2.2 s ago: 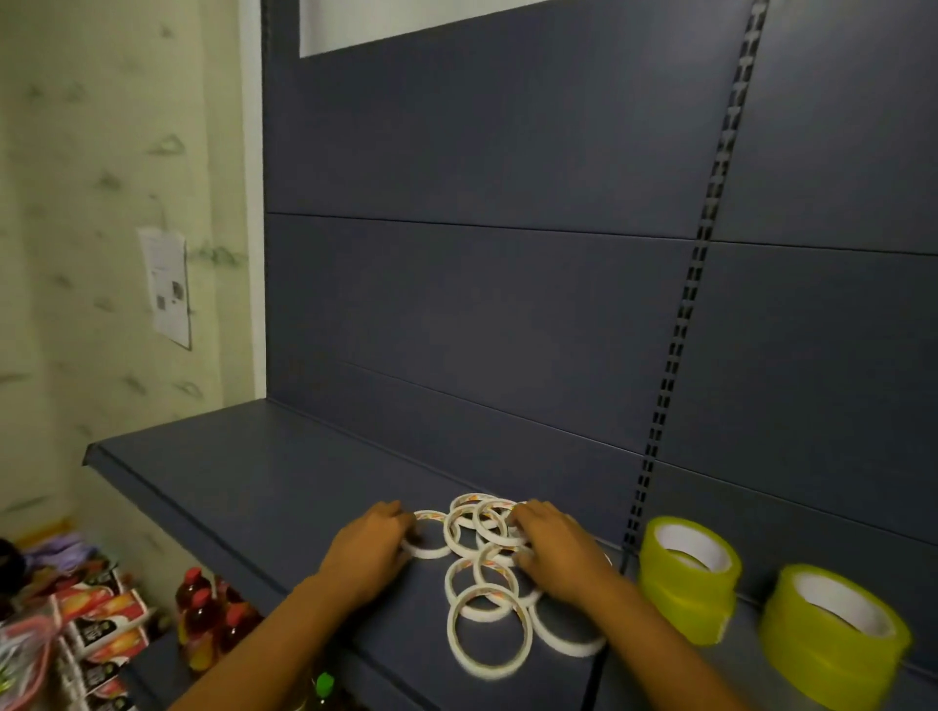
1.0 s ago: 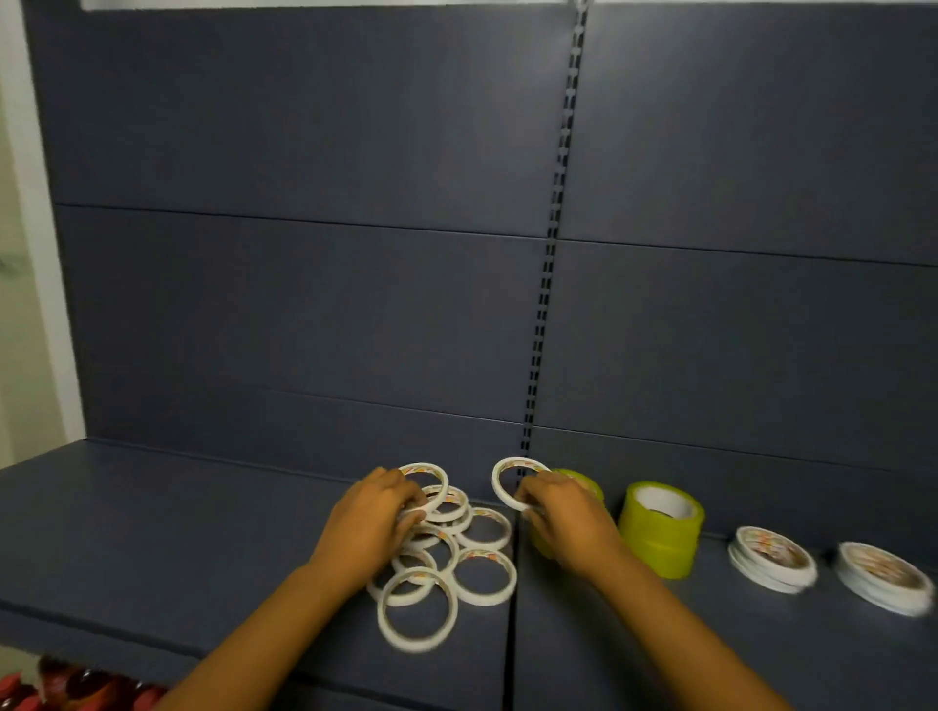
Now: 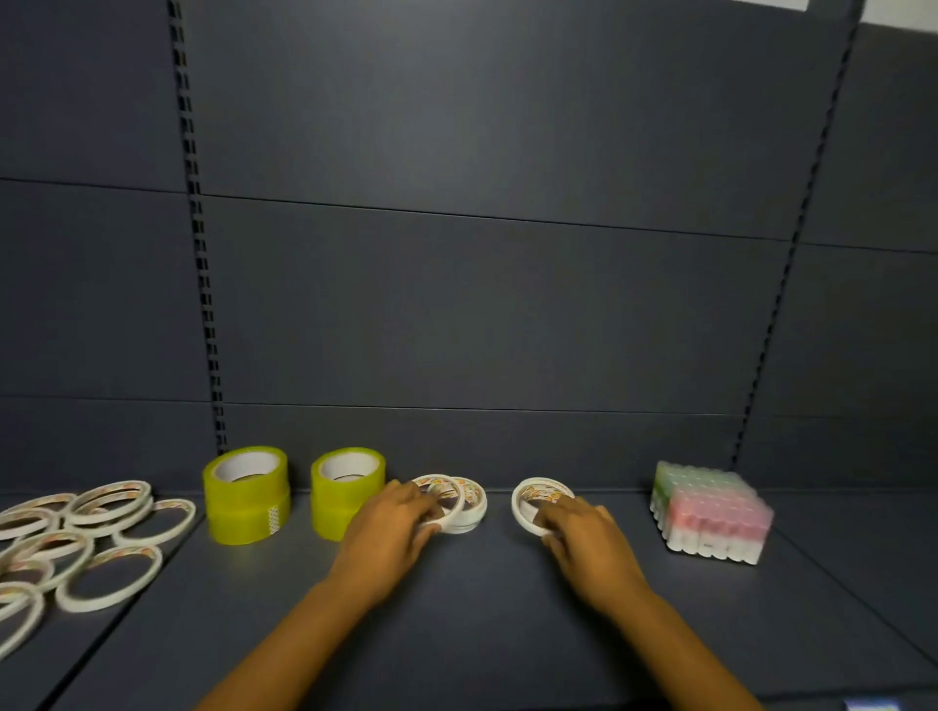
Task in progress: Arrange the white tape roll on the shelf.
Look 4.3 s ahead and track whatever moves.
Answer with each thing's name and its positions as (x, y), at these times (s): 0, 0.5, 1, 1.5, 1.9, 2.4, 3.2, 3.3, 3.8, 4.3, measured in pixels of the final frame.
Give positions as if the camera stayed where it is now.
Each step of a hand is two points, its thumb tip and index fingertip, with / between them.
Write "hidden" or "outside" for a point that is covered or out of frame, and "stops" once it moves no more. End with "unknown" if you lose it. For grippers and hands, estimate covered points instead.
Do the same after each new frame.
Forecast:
white tape roll: (435, 498) (458, 486) stops
white tape roll: (541, 506) (544, 487) stops
white tape roll: (18, 528) (18, 528) (18, 528) (18, 528) (18, 528) (18, 528) outside outside outside (178, 454)
white tape roll: (108, 501) (108, 501) (108, 501) (108, 501) (108, 501) (108, 501) (101, 500) (102, 501) (109, 477) (294, 454)
left hand: (437, 526)/(436, 517) (458, 505)/(457, 501) (457, 509)/(454, 507) (459, 516)/(457, 502) (406, 543)/(402, 509) (78, 625)/(78, 585) outside outside outside (159, 496)/(169, 478)
right hand: (548, 527)/(536, 518) (548, 508)/(539, 502) (546, 510)/(534, 500) (543, 516)/(535, 499) (499, 536)/(498, 492) (256, 598)/(265, 531) (83, 514)/(77, 494) (80, 513)/(72, 498) (100, 491)/(87, 480) (301, 477)/(286, 466)

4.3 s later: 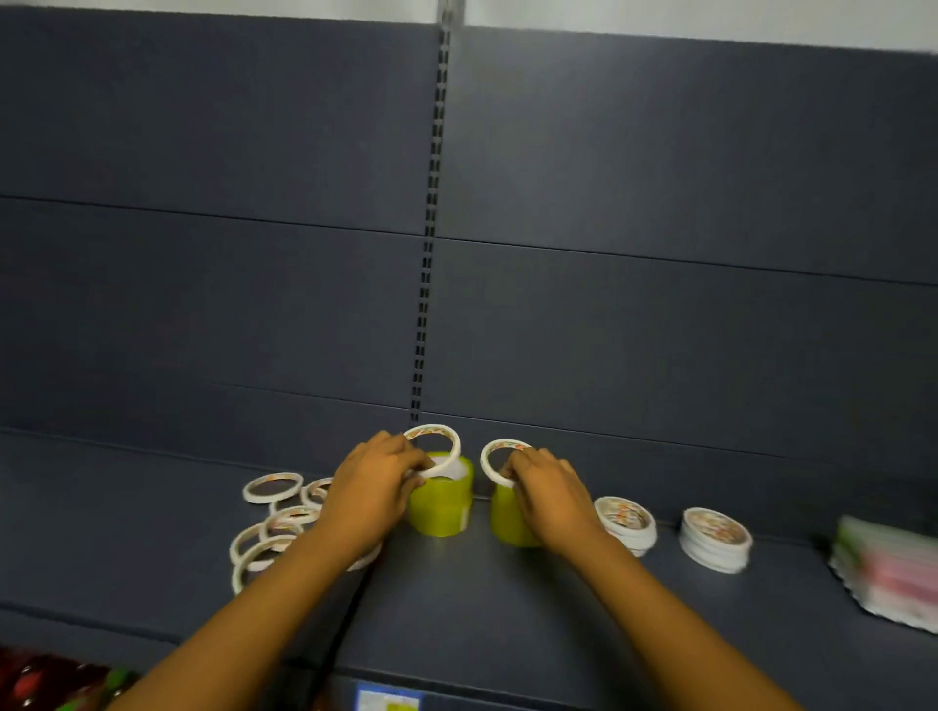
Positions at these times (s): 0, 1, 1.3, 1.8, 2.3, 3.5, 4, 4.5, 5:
white tape roll: (431, 450) (636, 510) (627, 513) stops
white tape roll: (507, 462) (714, 528) stops
white tape roll: (264, 567) (264, 567) (264, 567) (264, 567) (264, 567) (264, 567) (271, 570) (255, 556) (170, 509)
left hand: (419, 483)/(427, 469) (636, 533)/(642, 521) (633, 536)/(636, 525) (629, 532)/(633, 521) (633, 541)/(634, 516) (285, 615)/(280, 575) (245, 608)/(263, 579) (233, 573)/(249, 561) (153, 535)/(160, 526)
right hand: (521, 482)/(507, 471) (761, 554)/(738, 538) (742, 549)/(726, 535) (737, 548)/(720, 536) (731, 557)/(721, 533) (462, 600)/(466, 548) (331, 525)/(337, 491) (334, 515)/(338, 484) (323, 499)/(315, 488)

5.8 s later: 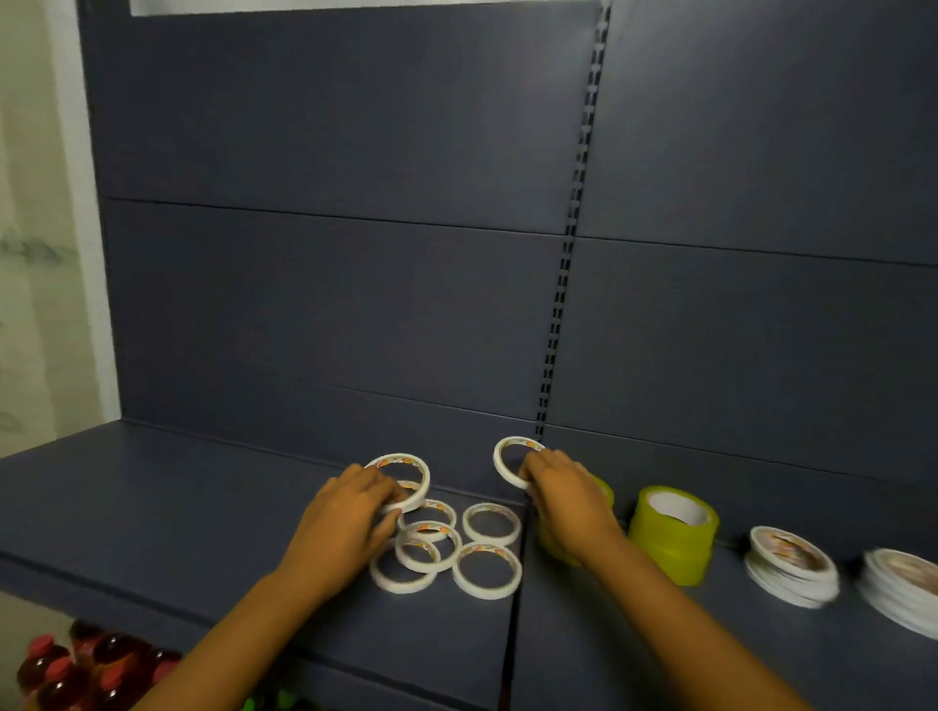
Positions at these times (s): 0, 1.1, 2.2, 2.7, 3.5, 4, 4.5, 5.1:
white tape roll: (396, 482) (815, 566) (789, 547) (786, 547) (795, 548) stops
white tape roll: (520, 462) outside (904, 569) (893, 572) (905, 569) stops
white tape roll: (428, 545) (428, 545) (428, 545) (428, 545) (428, 545) (428, 545) (431, 546) (395, 499)
left hand: (397, 516)/(402, 505) (845, 604)/(834, 594) (825, 576)/(815, 566) (824, 576)/(812, 562) (636, 543)/(623, 518) (413, 532)/(400, 517) (428, 564)/(433, 556) (400, 522)/(399, 512)
right hand: (538, 485)/(526, 471) outside outside outside (742, 534)/(735, 492) (521, 537)/(518, 497) (495, 550)/(492, 517) (473, 585)/(481, 577)

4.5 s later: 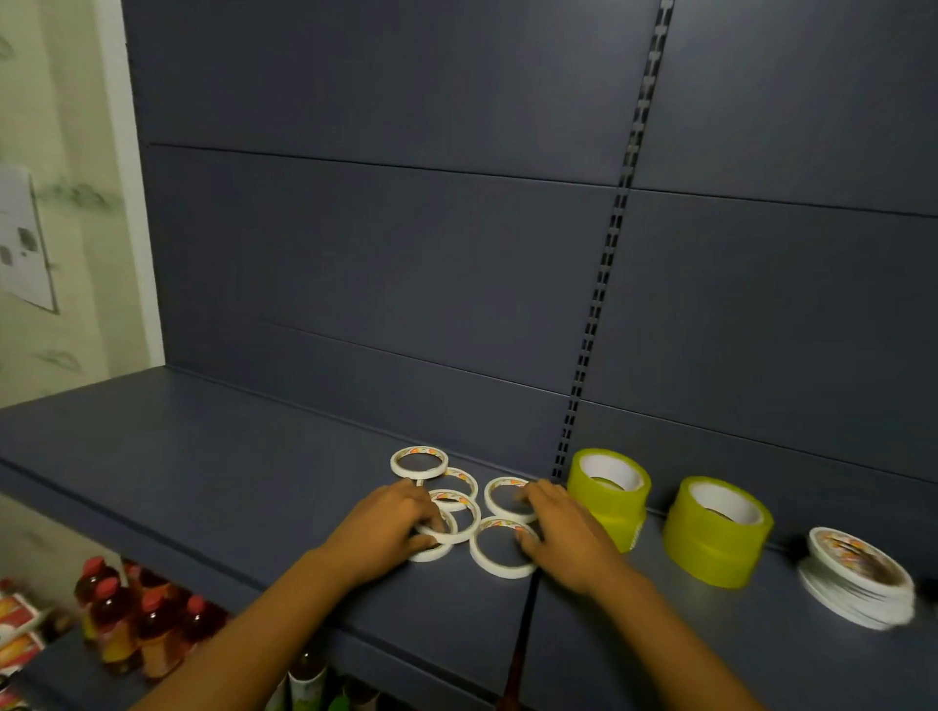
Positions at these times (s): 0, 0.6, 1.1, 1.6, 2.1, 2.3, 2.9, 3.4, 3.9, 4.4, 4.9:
white tape roll: (447, 516) (412, 465) (456, 459) (675, 517) (861, 562) (866, 551) (856, 553) (866, 553) (858, 552) stops
white tape roll: (504, 547) (497, 541) (540, 515) (781, 569) outside outside outside outside outside stops
left hand: (441, 535)/(447, 527) (414, 490)/(414, 478) (459, 487)/(460, 474) (705, 568)/(703, 554) (905, 611)/(904, 595) (908, 589)/(902, 574) (889, 579)/(889, 574) (913, 584)/(900, 558) (797, 601)/(781, 552) (516, 565)/(509, 525) (430, 553)/(428, 536)
right hand: (513, 527)/(513, 493) (486, 561)/(495, 554) (542, 543)/(546, 537) (840, 623)/(841, 609) outside outside outside outside outside/(932, 571) (659, 573)/(652, 518) (508, 524)/(504, 484)

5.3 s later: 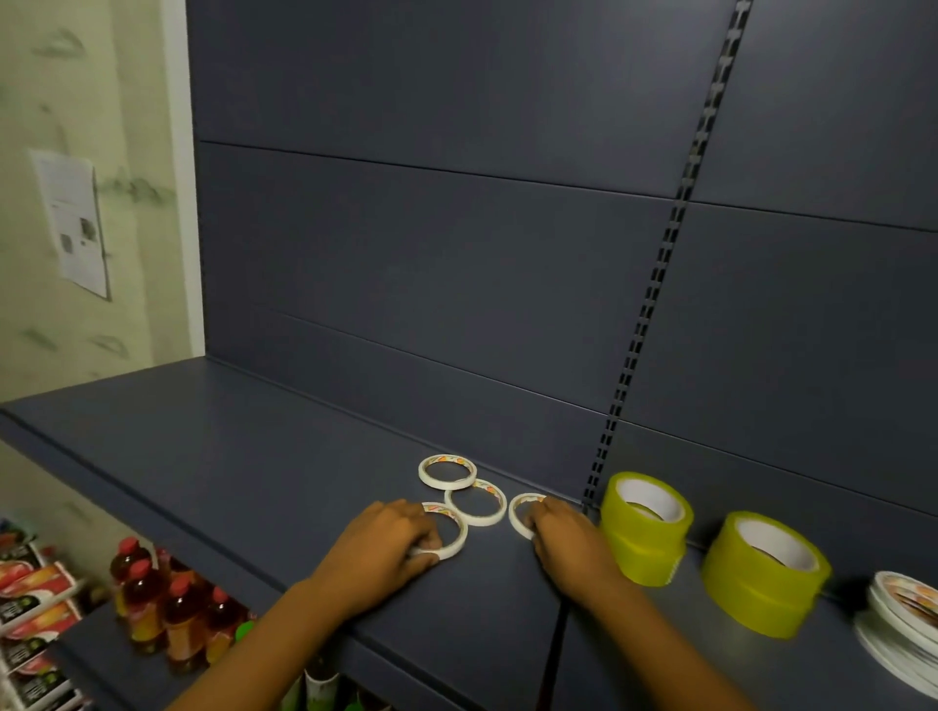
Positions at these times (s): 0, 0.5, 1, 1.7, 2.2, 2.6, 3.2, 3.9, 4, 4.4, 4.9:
white tape roll: (435, 531) (485, 488) (763, 592) outside (919, 603) stops
white tape roll: (533, 516) (572, 501) (858, 604) outside outside outside outside outside stops
left hand: (443, 548)/(439, 543) (490, 524)/(488, 515) (827, 678)/(794, 651) outside outside outside outside outside/(898, 626) outside/(859, 636) (649, 702)/(617, 628) (427, 527)/(419, 494)
right hand: (540, 524)/(527, 504) (597, 529)/(581, 514) outside/(937, 663) outside outside outside outside outside outside outside/(815, 647) (509, 555)/(515, 508)

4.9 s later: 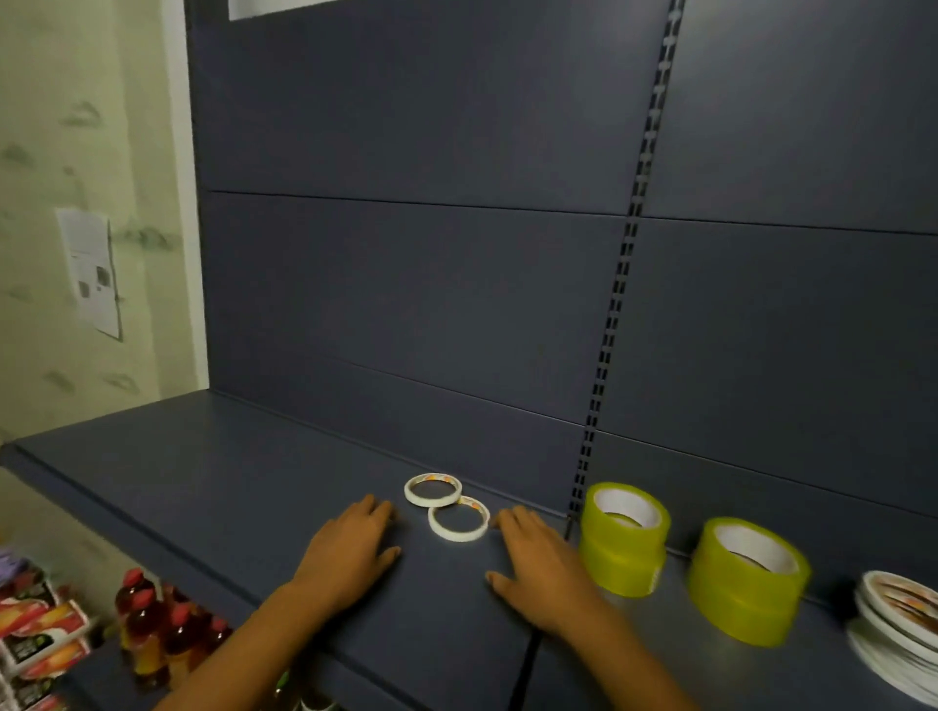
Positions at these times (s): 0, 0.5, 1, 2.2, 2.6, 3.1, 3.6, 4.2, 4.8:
white tape roll: (432, 490) (435, 491) (399, 466) (674, 520) (899, 629) outside outside stops
white tape roll: (459, 517) (456, 521) (438, 511) (808, 599) outside outside outside outside outside
left hand: (404, 541)/(398, 510) (419, 502)/(429, 491) (390, 484)/(393, 475) (694, 569)/(692, 560) outside outside outside outside outside/(880, 569)
right hand: (482, 566)/(489, 519) (455, 528)/(455, 495) (437, 519)/(432, 499) (841, 667)/(836, 647) outside outside outside outside outside

